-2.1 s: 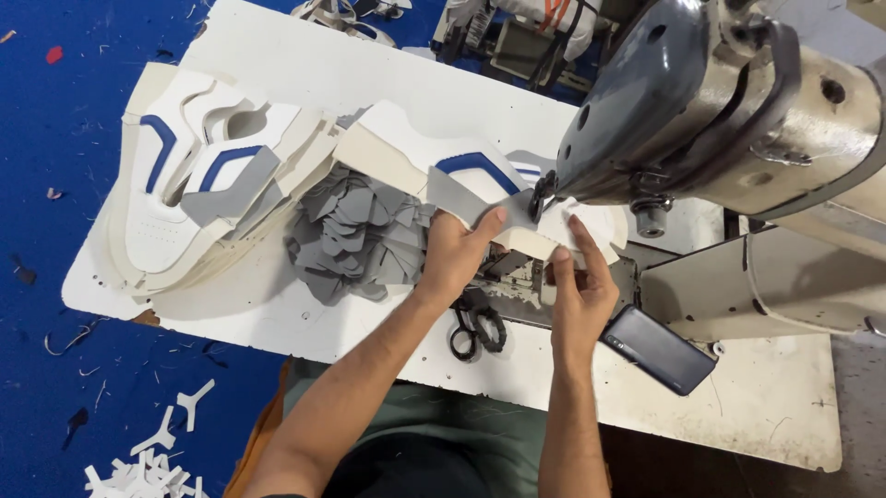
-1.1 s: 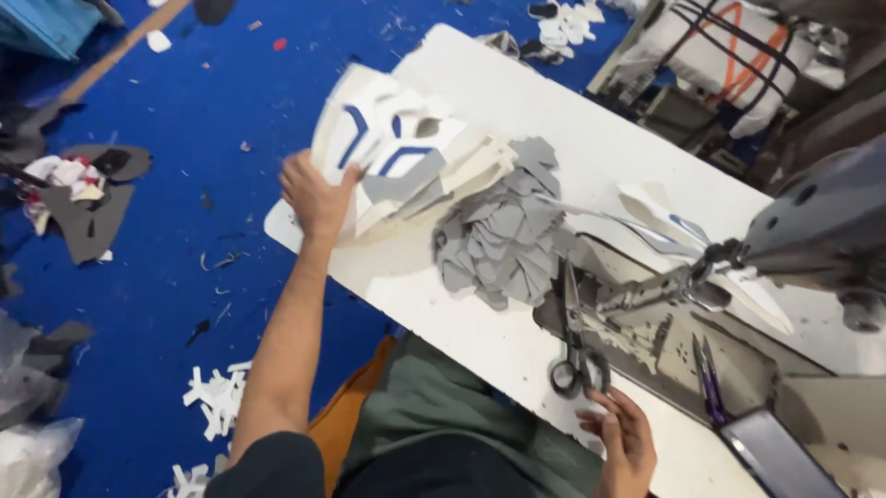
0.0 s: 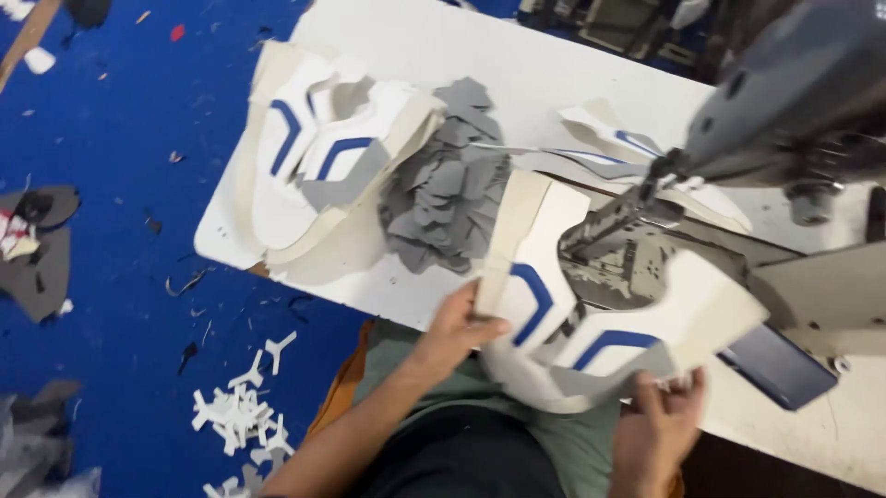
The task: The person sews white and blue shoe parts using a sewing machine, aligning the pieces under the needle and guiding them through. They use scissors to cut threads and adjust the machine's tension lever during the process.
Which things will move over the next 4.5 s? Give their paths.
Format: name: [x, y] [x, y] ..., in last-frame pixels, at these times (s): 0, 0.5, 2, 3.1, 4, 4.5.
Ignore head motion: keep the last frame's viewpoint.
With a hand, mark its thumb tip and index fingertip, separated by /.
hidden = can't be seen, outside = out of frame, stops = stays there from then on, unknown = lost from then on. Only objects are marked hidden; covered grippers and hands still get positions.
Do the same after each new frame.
white and blue shoe upper: [581, 318] [567, 292] [565, 295] [561, 292] [571, 301] [568, 297]
gray angled overlay piece: hidden hidden [488, 294] [508, 294] [516, 302] [511, 302]
left hand: [506, 324]/[509, 285] [485, 218]/[465, 191] [494, 318]/[488, 304] [501, 307]/[490, 288] [537, 342]/[529, 306] [533, 339]/[523, 298]
right hand: [643, 372]/[689, 350] [554, 324]/[568, 303] [565, 318]/[561, 297] [540, 330]/[559, 292] [547, 351]/[570, 312] [571, 341]/[566, 311]

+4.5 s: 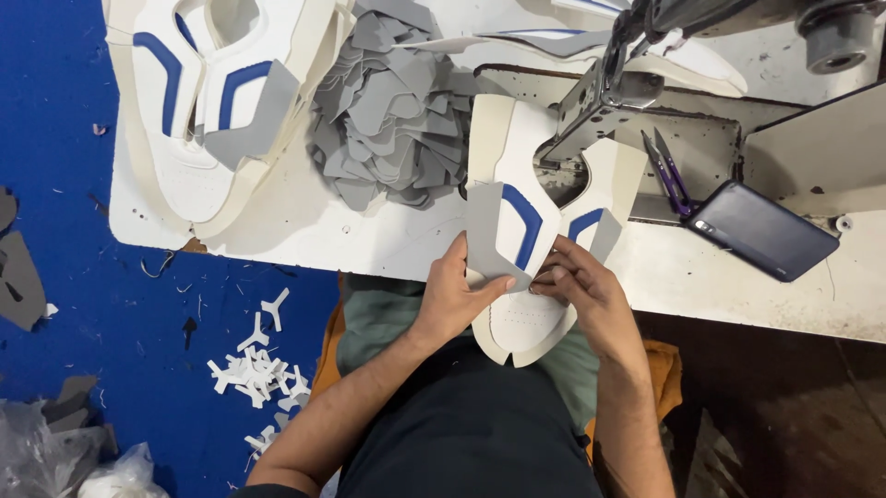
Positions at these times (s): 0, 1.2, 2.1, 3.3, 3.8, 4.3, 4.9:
white and blue shoe upper: [543, 228] [539, 237] [591, 311] [537, 159] [542, 159] [545, 157] [615, 210]
gray angled overlay piece: [483, 241] [481, 251] hidden [506, 89] [492, 100] [488, 96] [585, 199]
left hand: [512, 280]/[495, 235] [509, 287]/[492, 244] [584, 268]/[575, 248] [585, 112]/[606, 52] [600, 94]/[602, 44] [594, 88]/[597, 45] [599, 156]/[579, 134]
right hand: [557, 271]/[548, 238] [524, 291]/[548, 238] [690, 350]/[818, 312] [666, 185]/[693, 142] [687, 153]/[705, 111] [680, 151]/[699, 111] [751, 136]/[801, 89]

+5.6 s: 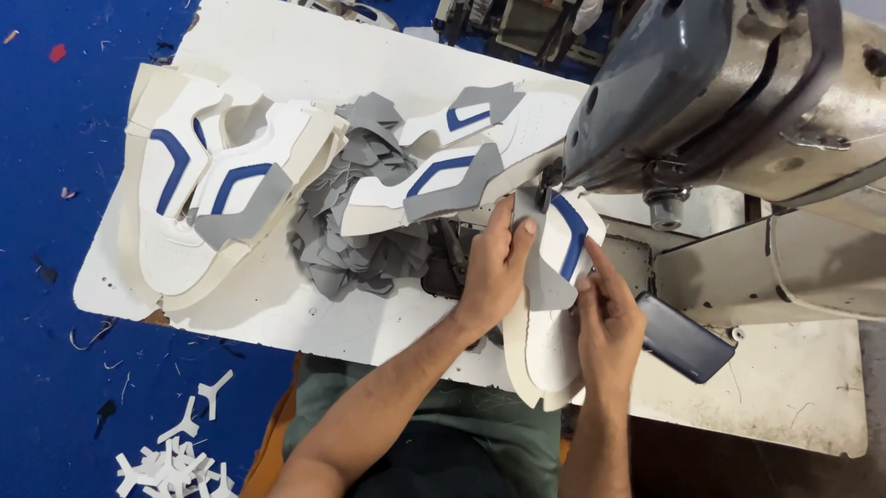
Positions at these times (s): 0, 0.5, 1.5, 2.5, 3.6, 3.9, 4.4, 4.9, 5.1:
gray angled overlay piece: [536, 257] [530, 268] [530, 268] [528, 252] [525, 248] [524, 247] [523, 246] [521, 251] [519, 243]
black-handled scissors: [455, 263] [466, 319] [503, 322] [419, 335] stops
left hand: [533, 222]/[525, 193] [480, 232]/[465, 196] [421, 207]/[424, 184] [548, 269]/[516, 206] [538, 280]/[538, 247] [539, 281]/[542, 253] [536, 276]/[528, 245] [515, 251]/[508, 218] [514, 242]/[508, 212]
right hand: [584, 282]/[594, 248] [472, 345]/[473, 311] [574, 324]/[502, 306] [555, 302]/[571, 266] [552, 296]/[560, 266] [549, 298]/[555, 271] [552, 291]/[552, 277] [554, 291]/[555, 287] [555, 285]/[557, 285]

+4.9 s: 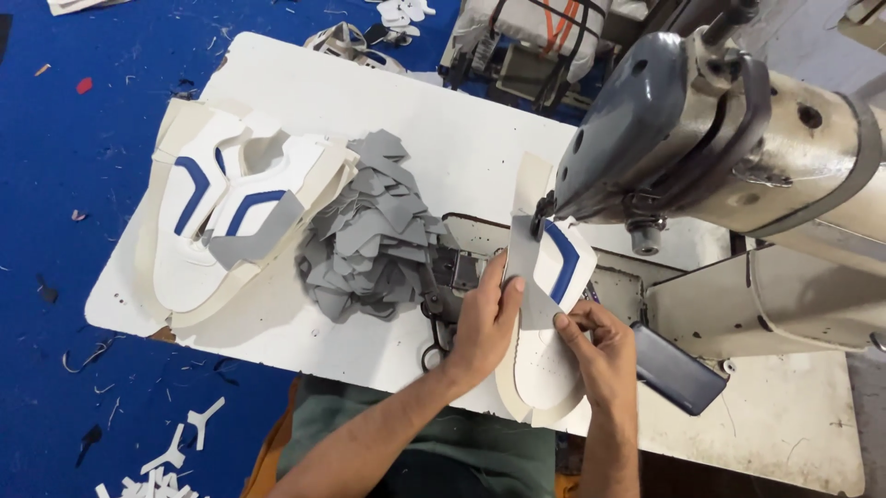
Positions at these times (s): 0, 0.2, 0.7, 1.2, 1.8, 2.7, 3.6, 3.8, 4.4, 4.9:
white and blue shoe upper: [551, 284] [550, 279] [552, 271] [533, 280] [520, 271] [532, 263] [540, 237] [540, 234] [528, 224] [510, 220]
gray angled overlay piece: [527, 277] [527, 270] [535, 259] [534, 262] [528, 238] [532, 197] [490, 214] [488, 210] [484, 211] [474, 234]
left hand: [522, 277]/[515, 247] [521, 269]/[515, 241] [526, 242]/[520, 219] [531, 242]/[524, 221] [526, 245]/[527, 212] [531, 216]/[530, 191] [510, 242]/[498, 211] [511, 241]/[491, 208] [496, 209]/[490, 198] [496, 242]/[491, 229]
right hand: [558, 317]/[559, 314] [559, 312]/[561, 312] [564, 288]/[566, 285] [545, 285]/[546, 295] [533, 275]/[528, 280] [517, 352]/[551, 318] [581, 278]/[617, 245] [587, 288]/[620, 258] [550, 306]/[566, 281] [591, 286]/[597, 262]

